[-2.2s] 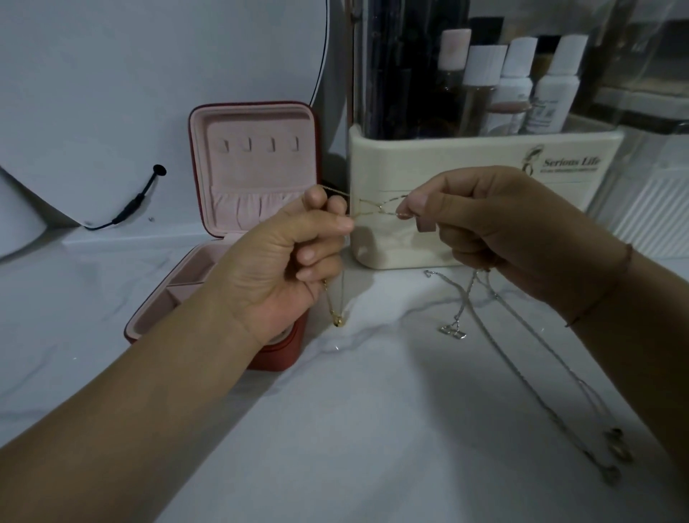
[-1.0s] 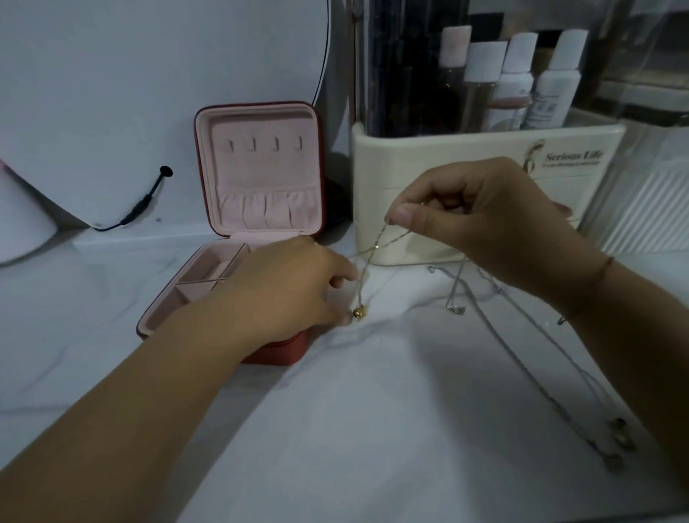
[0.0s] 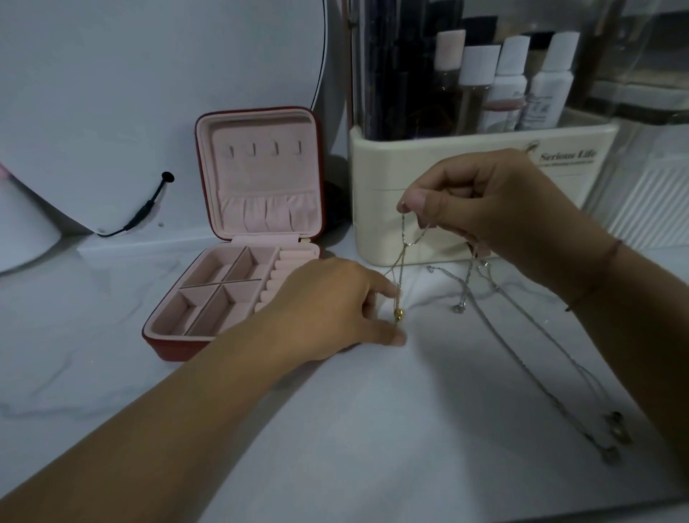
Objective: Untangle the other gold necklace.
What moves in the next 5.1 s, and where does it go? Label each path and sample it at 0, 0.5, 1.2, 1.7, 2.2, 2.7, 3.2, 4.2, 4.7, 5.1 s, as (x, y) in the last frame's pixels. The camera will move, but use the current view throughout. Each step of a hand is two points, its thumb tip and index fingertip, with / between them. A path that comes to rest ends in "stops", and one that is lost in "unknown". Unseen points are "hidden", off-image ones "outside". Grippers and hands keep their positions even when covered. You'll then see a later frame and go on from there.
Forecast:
gold necklace with bead pendant: (398, 285) (402, 290) (399, 285) (353, 214) (368, 222) (370, 201) (371, 204) (377, 330) (359, 324) (367, 326)
silver chain with charms: (472, 261) (469, 261) (474, 256) (480, 256) (476, 255) (483, 251) (495, 240) (450, 266) (461, 275) (438, 282)
left hand: (414, 336)/(404, 292) (411, 333)/(409, 316) (397, 317)/(372, 320) (315, 217)/(337, 230) (352, 221)/(366, 236) (337, 205)/(352, 223) (310, 189)/(327, 207) (403, 258)/(417, 269) (371, 231)/(382, 237) (378, 238)/(396, 245)
right hand: (405, 197)/(400, 208) (401, 199)/(395, 212) (412, 192)/(404, 204) (436, 167)/(428, 189) (436, 158)/(430, 182) (452, 147)/(441, 167) (487, 119)/(478, 136) (417, 165)/(409, 184) (413, 183)/(408, 199) (403, 192)/(408, 217)

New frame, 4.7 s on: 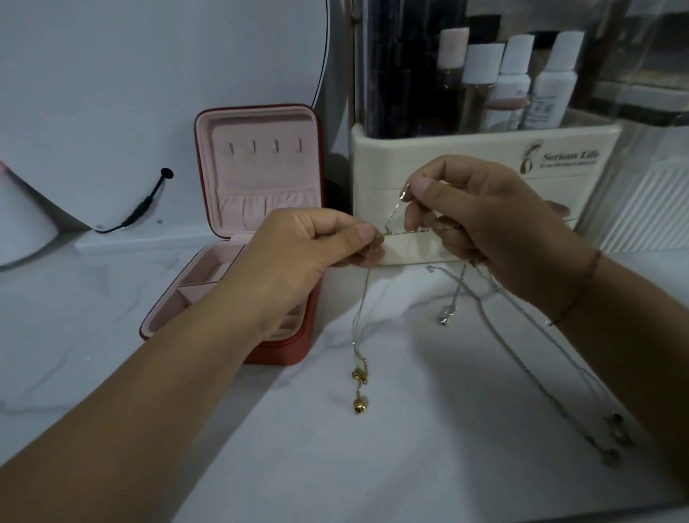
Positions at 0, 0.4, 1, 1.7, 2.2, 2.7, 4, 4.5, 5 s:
gold necklace with bead pendant: (358, 324) (367, 325) (367, 327) (372, 331) (360, 316) (373, 303) (380, 287) (387, 303) (383, 289)
silver chain with charms: (462, 275) (439, 282) (429, 300) (421, 304) (437, 305) (414, 298) (429, 302) (439, 294) (435, 298)
left hand: (372, 230)/(383, 235) (379, 236)/(397, 244) (375, 230)/(391, 242) (382, 242)/(394, 246) (364, 210)/(365, 228) (380, 226)/(370, 263) (358, 198)/(405, 193) (379, 261)/(388, 250) (399, 286)/(341, 249)
right hand: (415, 182)/(410, 198) (404, 191)/(409, 216) (388, 231)/(377, 249) (386, 240)/(396, 232) (380, 228)/(368, 241) (404, 187)/(406, 211) (409, 192)/(405, 215) (414, 183)/(402, 209) (400, 199)/(389, 226)

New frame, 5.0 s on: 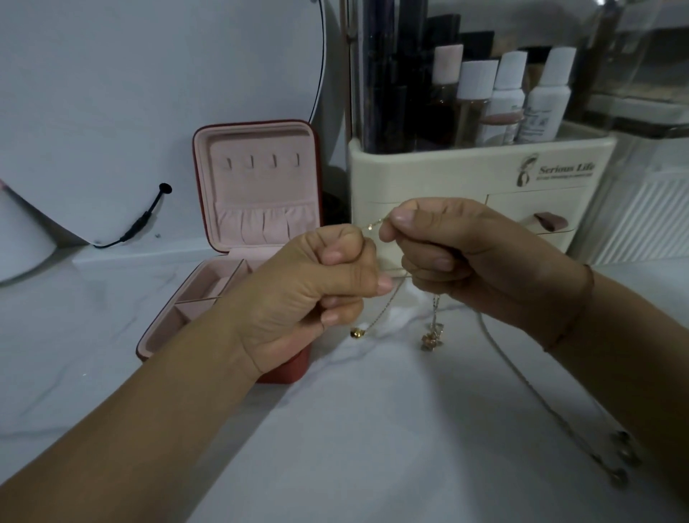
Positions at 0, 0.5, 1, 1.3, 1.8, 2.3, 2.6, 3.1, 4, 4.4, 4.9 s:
gold necklace with bead pendant: (382, 307) (382, 297) (371, 227) (355, 229) (354, 236) (350, 235) (357, 220) (350, 222) (350, 208) (341, 216) (340, 222)
silver chain with charms: (435, 315) (442, 311) (452, 313) (448, 316) (450, 313) (441, 312) (446, 310) (439, 303) (428, 290) (436, 283) (449, 297)
left hand: (398, 304)/(339, 268) (389, 278)/(418, 235) (366, 245)/(352, 172) (350, 238)/(331, 178) (349, 252)/(325, 172) (339, 226)/(323, 139) (335, 226)/(314, 136) (361, 232)/(316, 140) (343, 213)/(293, 119) (331, 212)/(281, 136) (326, 199)/(282, 152)
right hand: (398, 216)/(387, 243) (410, 206)/(397, 225) (399, 216)/(400, 247) (393, 226)/(397, 256) (401, 217)/(407, 246) (406, 200)/(410, 232) (406, 201)/(410, 232) (417, 193)/(422, 212) (421, 183)/(437, 212) (422, 178)/(430, 211) (399, 209)/(412, 239)

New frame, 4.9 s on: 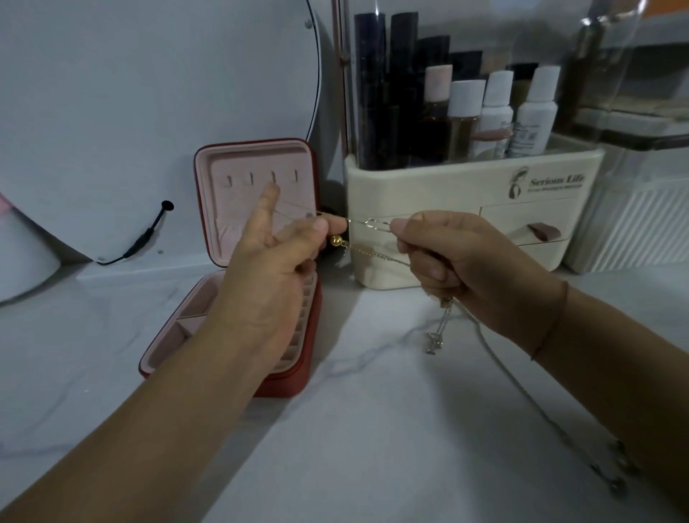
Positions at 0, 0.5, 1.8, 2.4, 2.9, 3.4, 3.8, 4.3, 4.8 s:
gold necklace with bead pendant: (337, 237) (341, 233) (348, 194) (352, 210) (349, 288) (363, 310) (371, 299) stops
silver chain with charms: (445, 308) (446, 314) (459, 274) (453, 271) (452, 271) (453, 271) (461, 267) stops
left hand: (323, 216)/(280, 170) (312, 224)/(289, 193) (352, 235)/(270, 138) (368, 233)/(281, 121) (352, 225)/(363, 188) (374, 274)/(371, 260) (355, 281)/(339, 240) (371, 285)/(381, 274) (376, 276)/(380, 269)
right hand: (393, 224)/(407, 252) (387, 232)/(388, 274) (448, 176)/(424, 189) (439, 175)/(415, 192) (443, 176)/(417, 192) (437, 179)/(415, 195) (452, 169)/(426, 182) (458, 164)/(435, 179) (462, 164)/(439, 176)

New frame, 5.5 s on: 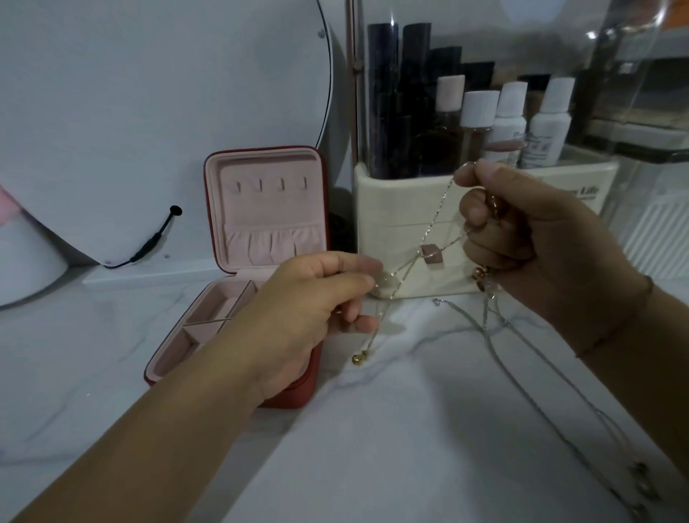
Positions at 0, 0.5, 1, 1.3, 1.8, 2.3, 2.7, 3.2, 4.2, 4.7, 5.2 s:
gold necklace with bead pendant: (384, 311) (403, 323) (404, 322) (396, 312) (396, 301) (395, 305) (390, 297) (460, 288) (434, 329) (378, 318) (386, 330)
silver chain with charms: (481, 277) (478, 280) (482, 277) (480, 278) (481, 275) (483, 274) (485, 272) (485, 274) (462, 307) (469, 306) (435, 340)
left hand: (368, 284)/(384, 272) (393, 337)/(429, 323) (390, 316)/(412, 315) (378, 277)/(393, 290) (371, 250)/(383, 268) (383, 271)/(384, 269) (370, 253)/(397, 268) (362, 252)/(390, 246) (426, 300)/(436, 293) (354, 236)/(369, 251) (376, 251)/(390, 262)
right hand: (484, 168)/(460, 181) (474, 177)/(451, 190) (481, 169)/(458, 183) (482, 168)/(461, 179) (487, 166)/(464, 178) (490, 162)/(468, 175) (489, 160)/(470, 173) (488, 160)/(470, 174) (455, 208)/(409, 201) (443, 204)/(433, 217) (399, 287)/(396, 263)

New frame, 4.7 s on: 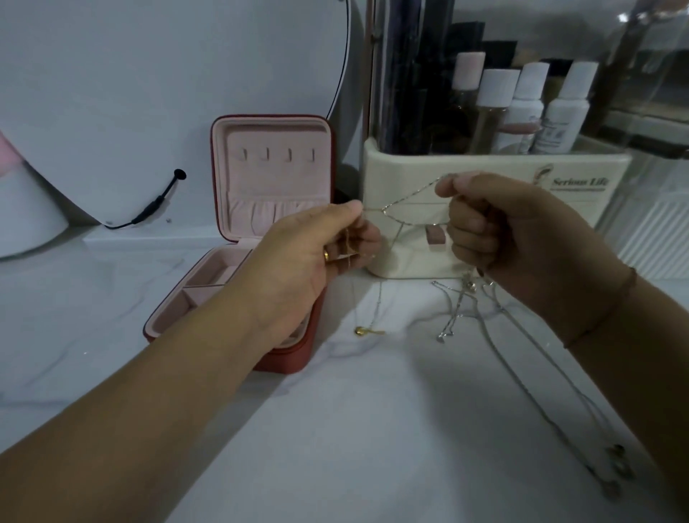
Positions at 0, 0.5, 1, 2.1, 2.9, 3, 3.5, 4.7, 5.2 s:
gold necklace with bead pendant: (377, 291) (384, 302) (361, 334) (399, 308) (404, 322) (406, 324) (417, 327) (374, 305) (397, 317)
silver chain with charms: (468, 286) (431, 315) (440, 323) (440, 336) (444, 337) (443, 337) (444, 338) (452, 323) (454, 323)
left hand: (360, 208)/(374, 224) (381, 223)/(394, 235) (392, 248)/(396, 289) (408, 314)/(403, 261) (403, 321)/(397, 315) (403, 319)/(400, 312) (418, 324)/(417, 318) (331, 305)/(331, 325) (356, 292)/(374, 290)
right hand: (451, 183)/(441, 194) (401, 261)/(399, 238) (414, 224)/(409, 245) (415, 288)/(423, 295) (414, 310)/(415, 308) (414, 309)/(414, 307) (422, 304)/(414, 303) (420, 224)/(402, 261) (405, 225)/(409, 270)

